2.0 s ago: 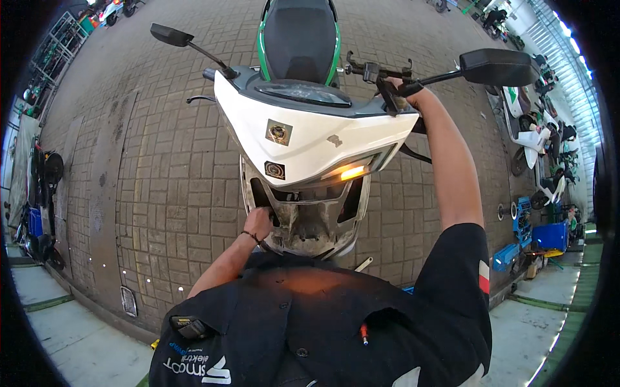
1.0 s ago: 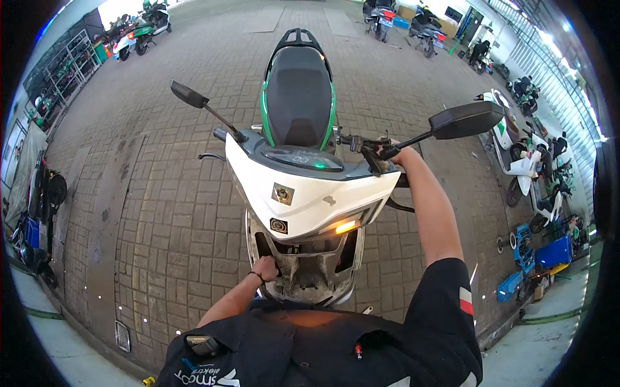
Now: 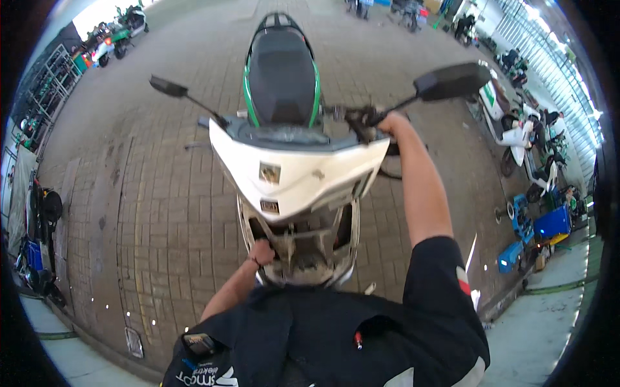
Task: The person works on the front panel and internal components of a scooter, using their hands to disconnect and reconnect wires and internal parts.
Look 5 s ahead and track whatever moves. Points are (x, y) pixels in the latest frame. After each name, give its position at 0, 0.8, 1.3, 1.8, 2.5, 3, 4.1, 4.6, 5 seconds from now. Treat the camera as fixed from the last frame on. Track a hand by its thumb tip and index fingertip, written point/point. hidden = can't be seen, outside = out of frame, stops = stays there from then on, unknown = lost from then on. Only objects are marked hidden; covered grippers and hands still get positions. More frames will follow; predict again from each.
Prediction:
right hand: (363, 126)/(365, 122) (357, 131)/(354, 122) (347, 129)/(350, 124) (346, 128)/(349, 124) (349, 130)/(351, 125) (349, 130)/(350, 125) (350, 128)/(348, 123) (350, 130)/(342, 126) (350, 134)/(346, 133)

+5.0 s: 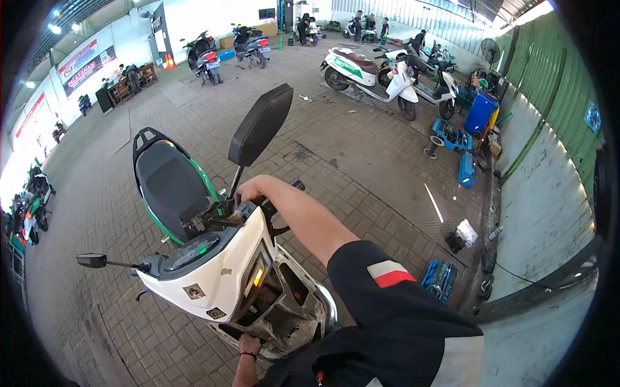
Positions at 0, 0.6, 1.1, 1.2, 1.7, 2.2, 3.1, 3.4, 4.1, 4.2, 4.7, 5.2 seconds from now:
right hand: (246, 209)/(244, 210) (247, 211)/(246, 210) (236, 218)/(234, 221) (239, 216)/(235, 220) (245, 205)/(239, 202) stops

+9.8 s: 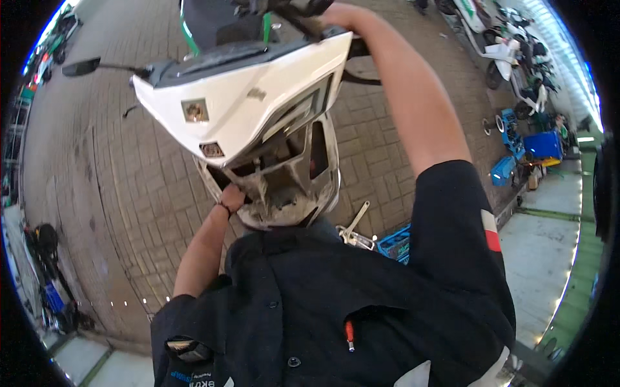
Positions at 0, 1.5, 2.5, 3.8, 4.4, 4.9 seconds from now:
round black scooter horn: (246, 198) (225, 185) (236, 203) stops
left hand: (240, 198)/(237, 199) (219, 178)/(215, 180) (220, 196)/(226, 203) (219, 200)/(219, 205) stops

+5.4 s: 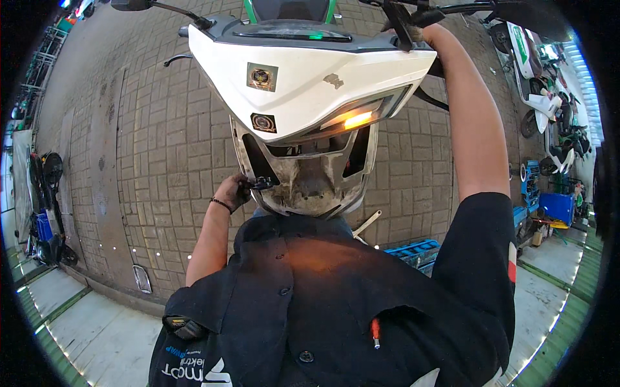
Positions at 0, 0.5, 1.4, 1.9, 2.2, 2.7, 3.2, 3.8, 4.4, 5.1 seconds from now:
round black scooter horn: (259, 183) (259, 184) (247, 182) (256, 163) (255, 171) (255, 182) (258, 183) (256, 179) (255, 176) (257, 189)
left hand: (243, 175)/(245, 179) (244, 175)/(242, 180) (249, 185)/(252, 178) (247, 173)/(248, 172) (252, 187)/(252, 174) (261, 198)/(262, 185) (265, 195)/(255, 176) (259, 186)/(256, 172) (260, 187)/(257, 173) (248, 191)/(257, 177)
right hand: (394, 43)/(391, 34) (394, 40)/(391, 32) (400, 44)/(406, 41) (398, 39)/(397, 34) (476, 60)/(481, 58) (280, 184)/(276, 167) (280, 178)/(273, 168) (274, 172)/(275, 170) (274, 177)/(269, 167) (452, 51)/(458, 42)

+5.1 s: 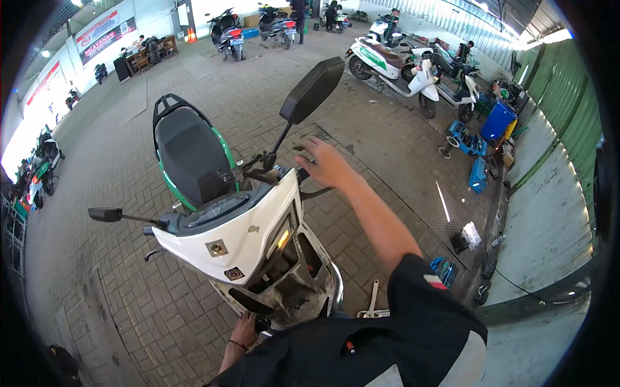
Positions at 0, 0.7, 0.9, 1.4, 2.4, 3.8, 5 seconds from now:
round black scooter horn: (262, 324) (254, 317) (250, 310) (247, 308) (255, 308) (250, 309) (248, 307)
left hand: (256, 328)/(256, 316) (250, 320)/(252, 316) (246, 314)/(246, 310) (243, 311)/(240, 306) (251, 311)/(250, 308) (246, 311)/(243, 304) (247, 309)/(244, 302)
right hand: (300, 157)/(300, 146) (268, 170)/(274, 170) (267, 172)/(268, 169) (268, 171)/(270, 165) (274, 171)/(268, 165) (266, 162)/(274, 159) (264, 172)/(270, 166)

